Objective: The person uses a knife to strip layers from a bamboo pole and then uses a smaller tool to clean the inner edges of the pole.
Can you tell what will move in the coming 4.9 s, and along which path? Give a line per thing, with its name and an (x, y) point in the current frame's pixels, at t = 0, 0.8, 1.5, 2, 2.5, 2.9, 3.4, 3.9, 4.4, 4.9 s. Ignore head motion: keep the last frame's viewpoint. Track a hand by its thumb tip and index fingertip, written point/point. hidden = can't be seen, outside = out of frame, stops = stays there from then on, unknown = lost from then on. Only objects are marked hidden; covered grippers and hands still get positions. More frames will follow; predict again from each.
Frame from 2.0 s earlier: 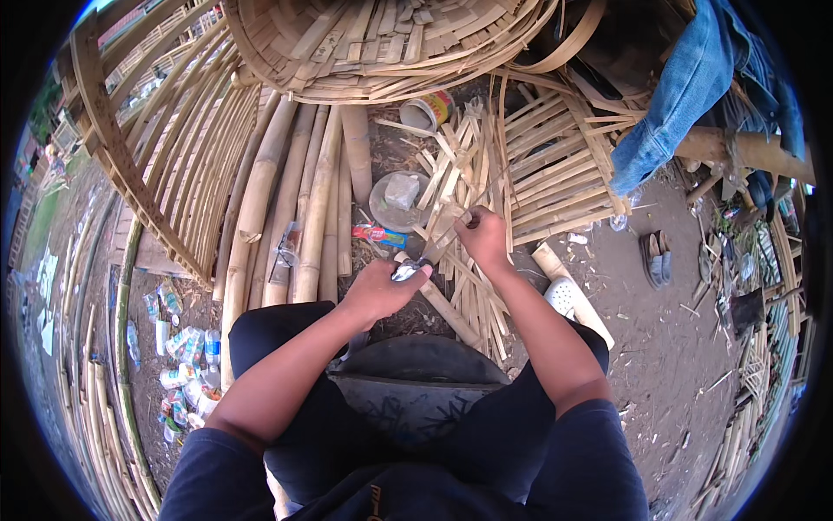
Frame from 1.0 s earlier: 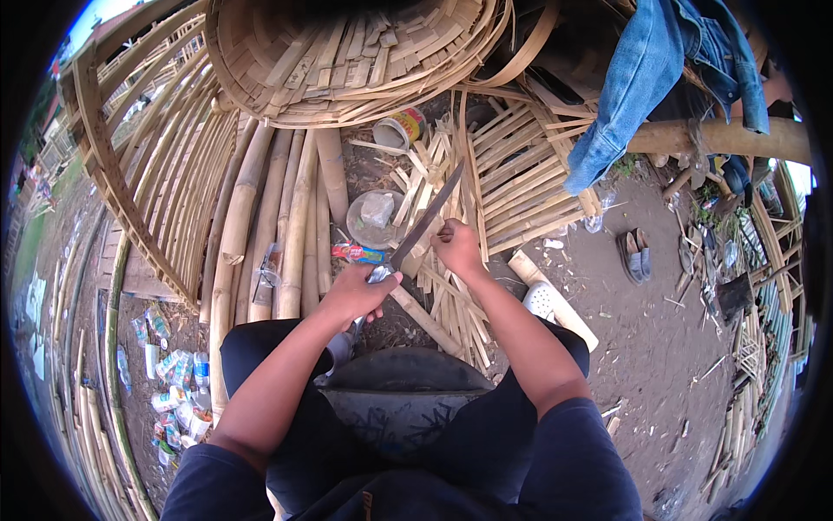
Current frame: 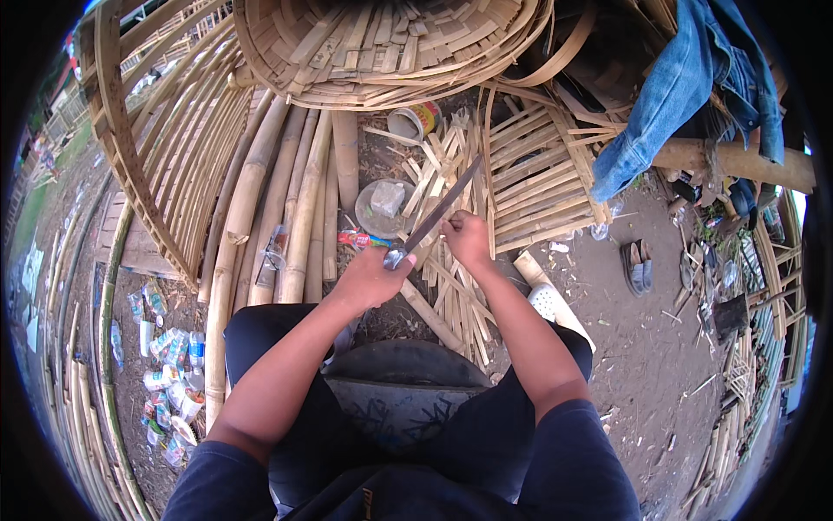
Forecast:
long knife with shiny handle: (431, 221) (435, 212) (433, 202) (428, 198) (435, 202) (436, 203) (425, 229) (420, 229) (406, 230) (410, 225)
short thick bamboo pole: (428, 313) (428, 313) (428, 313) (422, 292) (456, 295) (538, 263) (483, 252) (487, 253) (477, 277) (488, 282)
wide tapered bamboo slat: (431, 238) (433, 228) (440, 215) (431, 214) (423, 234) (418, 249) stops
left hand: (414, 258)/(393, 274) (418, 246)/(392, 264) (411, 236)/(379, 248) (402, 238)/(375, 243) (400, 247)/(392, 231) (407, 247)/(401, 235) (388, 271)/(378, 261) (396, 285)/(377, 275) (402, 264)/(376, 246) (403, 264)/(382, 249)
right hand: (441, 223)/(447, 226) (475, 303)/(477, 305) (438, 332)/(455, 324) (437, 330)/(445, 326) (482, 335)/(495, 323) (552, 324)/(563, 308) (495, 309)/(509, 303) (484, 314)/(495, 311) (452, 319)/(460, 320) (456, 317)/(465, 316)

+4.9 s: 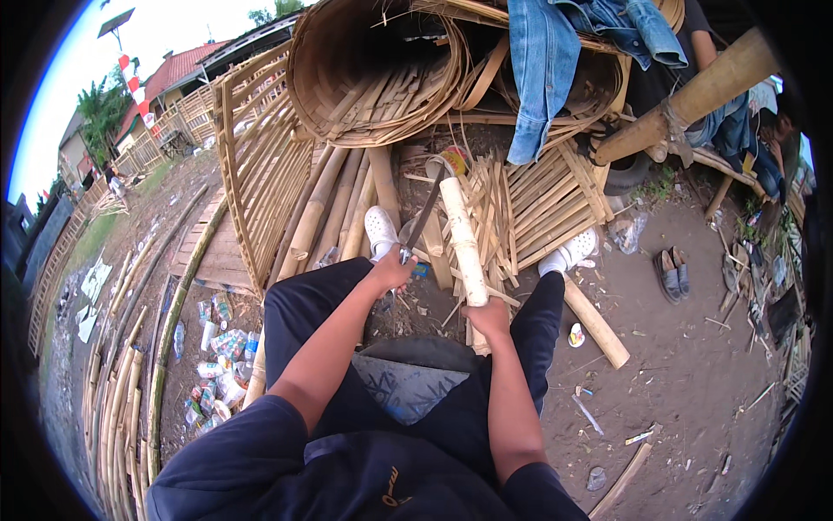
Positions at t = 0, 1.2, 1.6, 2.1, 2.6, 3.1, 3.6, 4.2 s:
long knife with shiny handle: (419, 227) (416, 278) (416, 278) (416, 278) (416, 278) (416, 278) (416, 278) (428, 256)
short thick bamboo pole: (466, 253) (387, 175) (404, 168) (417, 168) (410, 165) (411, 166) (402, 167) (399, 164)
left hand: (417, 259)/(405, 252) (416, 277)/(416, 274) (392, 269)/(391, 267) (402, 282)/(400, 276) (401, 264)/(401, 263) (401, 268)/(398, 261) (391, 245)/(390, 250) (435, 292)/(425, 289)
right hand: (468, 309)/(479, 312) (427, 263)/(436, 257) (420, 260)/(432, 253) (427, 257)/(437, 250) (425, 259)/(436, 250) (421, 260)/(431, 251) (418, 262)/(428, 252) (446, 260)/(456, 258)

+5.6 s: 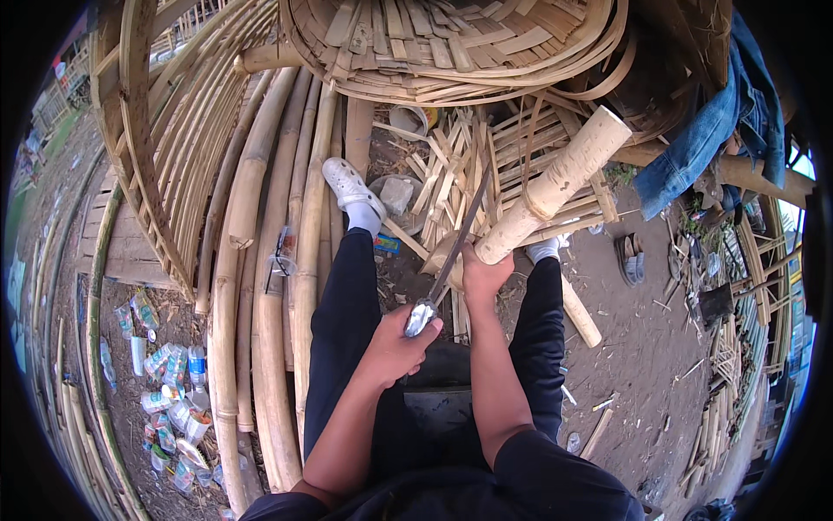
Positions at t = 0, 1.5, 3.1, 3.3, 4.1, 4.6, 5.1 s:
long knife with shiny handle: (449, 264) (447, 278) (422, 250) (429, 248) (432, 254) (419, 267) (430, 264)
short thick bamboo pole: (538, 204) (516, 207) (512, 226) (661, 226) (619, 194) (496, 242) (645, 250)
wide tapered bamboo slat: (442, 255) (456, 275) (448, 263) (449, 260) (445, 268) (435, 268) (441, 262)
left hand: (441, 324)/(431, 331) (433, 334)/(422, 345) (361, 301)/(348, 300) (369, 306)/(353, 301) (371, 309)/(360, 300) (371, 318)/(360, 304) (384, 317)/(374, 307)
right hand: (466, 242)/(485, 236) (460, 245)/(486, 235) (535, 301)/(541, 286) (571, 288)/(577, 282) (573, 279)/(579, 271) (512, 311)/(518, 301) (547, 285)/(553, 277)

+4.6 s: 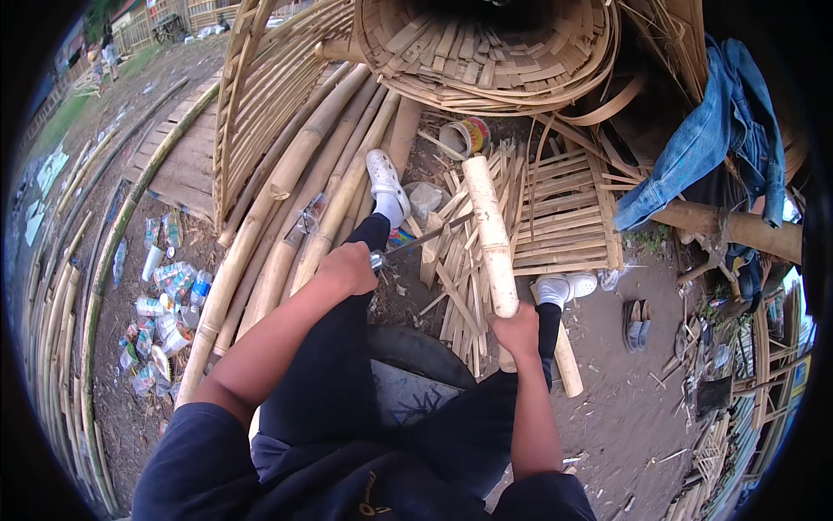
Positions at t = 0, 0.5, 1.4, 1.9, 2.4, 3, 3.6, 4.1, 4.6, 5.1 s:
long knife with shiny handle: (416, 242) (427, 243) (418, 258) (424, 268) (438, 268) (426, 267) (425, 273) (424, 271) (427, 277) (429, 282)
short thick bamboo pole: (495, 250) (632, 284) (622, 260) (490, 269) (497, 275) (552, 239) (483, 269) (587, 270) (479, 286) (479, 294)
wide tapered bamboo slat: (431, 250) (439, 248) (437, 250) (446, 252) (458, 252) (445, 250) (446, 252) (447, 249) (455, 251) (459, 257)
left hand: (363, 273)/(358, 262) (374, 278)/(370, 269) (377, 294)/(373, 284) (384, 298)/(381, 290) (385, 297)/(382, 289) (385, 300)/(382, 291) (384, 305)/(380, 296) stops
right hand: (493, 317)/(502, 312) (528, 294)/(537, 291) (527, 284)/(532, 283) (489, 324)/(500, 320) (487, 319)/(495, 319) (520, 296)/(531, 292) (476, 327)/(487, 325) (512, 290)/(519, 289) (473, 328)/(484, 328) (478, 327)/(486, 327)

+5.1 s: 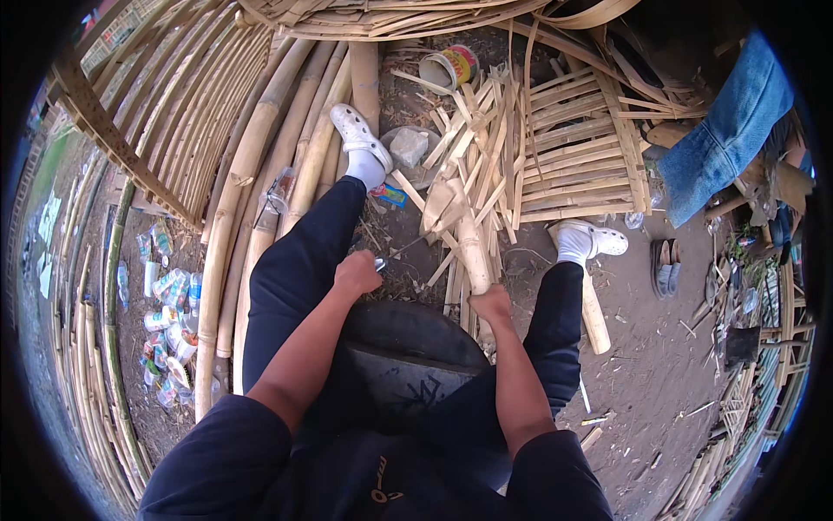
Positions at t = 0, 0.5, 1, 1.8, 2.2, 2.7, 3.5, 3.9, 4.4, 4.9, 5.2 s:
long knife with shiny handle: (411, 244) (401, 237) (398, 250) (415, 248) (397, 247) (404, 245) (398, 261) (408, 246) (393, 236) (373, 233) (366, 227)
short thick bamboo pole: (471, 247) (458, 234) (454, 237) (466, 255) (440, 240) (420, 263) stops
wide tapered bamboo slat: (441, 208) (412, 180) (413, 201) (442, 192) (360, 268) (364, 269) (416, 247) (483, 212) (443, 230) (399, 253) (400, 249)
thin bamboo strip: hidden hidden hidden hidden (379, 290) (383, 319) stops
left hand: (368, 278)/(363, 270) (367, 279)/(361, 273) (365, 283)/(361, 277) (383, 295)/(377, 288) (368, 285)/(364, 273) (381, 291)/(378, 281) (380, 288)/(375, 291) (388, 289)/(375, 294) (397, 255)/(391, 266) (401, 255)/(395, 261) (404, 252)/(394, 257)
right hand: (474, 287)/(485, 284) (466, 286)/(478, 280) (461, 290)/(473, 289) (469, 301)/(482, 297) (448, 289)/(461, 284) (380, 296)/(379, 261) (414, 247)/(411, 227) (502, 219)/(514, 209) (434, 253)/(452, 238) (411, 277)/(409, 250) (403, 306)/(417, 319)

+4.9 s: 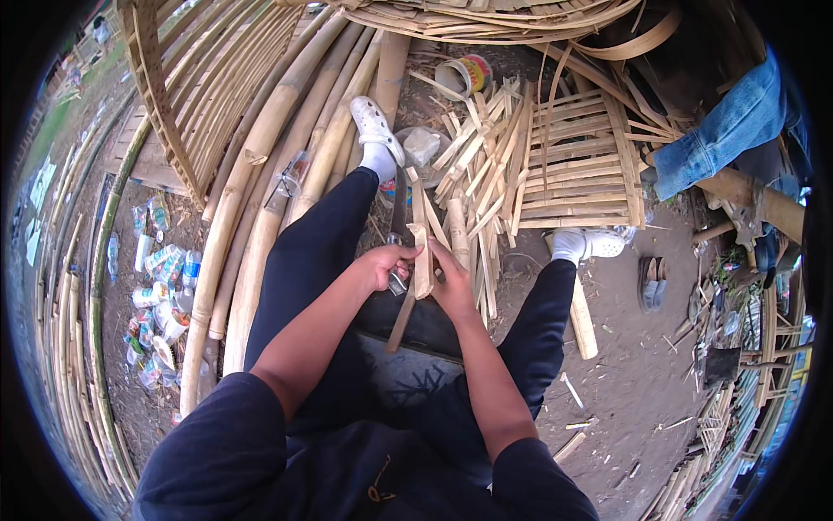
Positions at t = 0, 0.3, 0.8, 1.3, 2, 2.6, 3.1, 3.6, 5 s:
long knife with shiny handle: (398, 221) (392, 215) (389, 204) (380, 198) (398, 204) (404, 200) (389, 180) (397, 186) (393, 174)
wide tapered bamboo slat: (422, 244) (422, 241) (420, 233) (414, 226) (427, 233) (465, 211) (486, 251) (458, 235) (483, 243)
thin bamboo strip: (405, 310) (405, 307) (431, 294) (473, 255) hidden hidden hidden hidden hidden
left hand: (422, 247)/(416, 252) (425, 243)/(415, 247) (422, 235)/(409, 235) (416, 231)/(400, 232) (430, 245)/(422, 243) (433, 239)/(428, 240) (415, 229)/(405, 228) (405, 232)/(395, 233) (388, 217)/(382, 230)
right hand: (431, 268)/(434, 241) (414, 298)/(426, 313) (436, 301)/(446, 314) (498, 283)/(499, 297) (436, 257)/(441, 280) (517, 228)/(520, 223) (534, 222)/(528, 209) (508, 210)/(509, 197) (560, 235)/(557, 237)

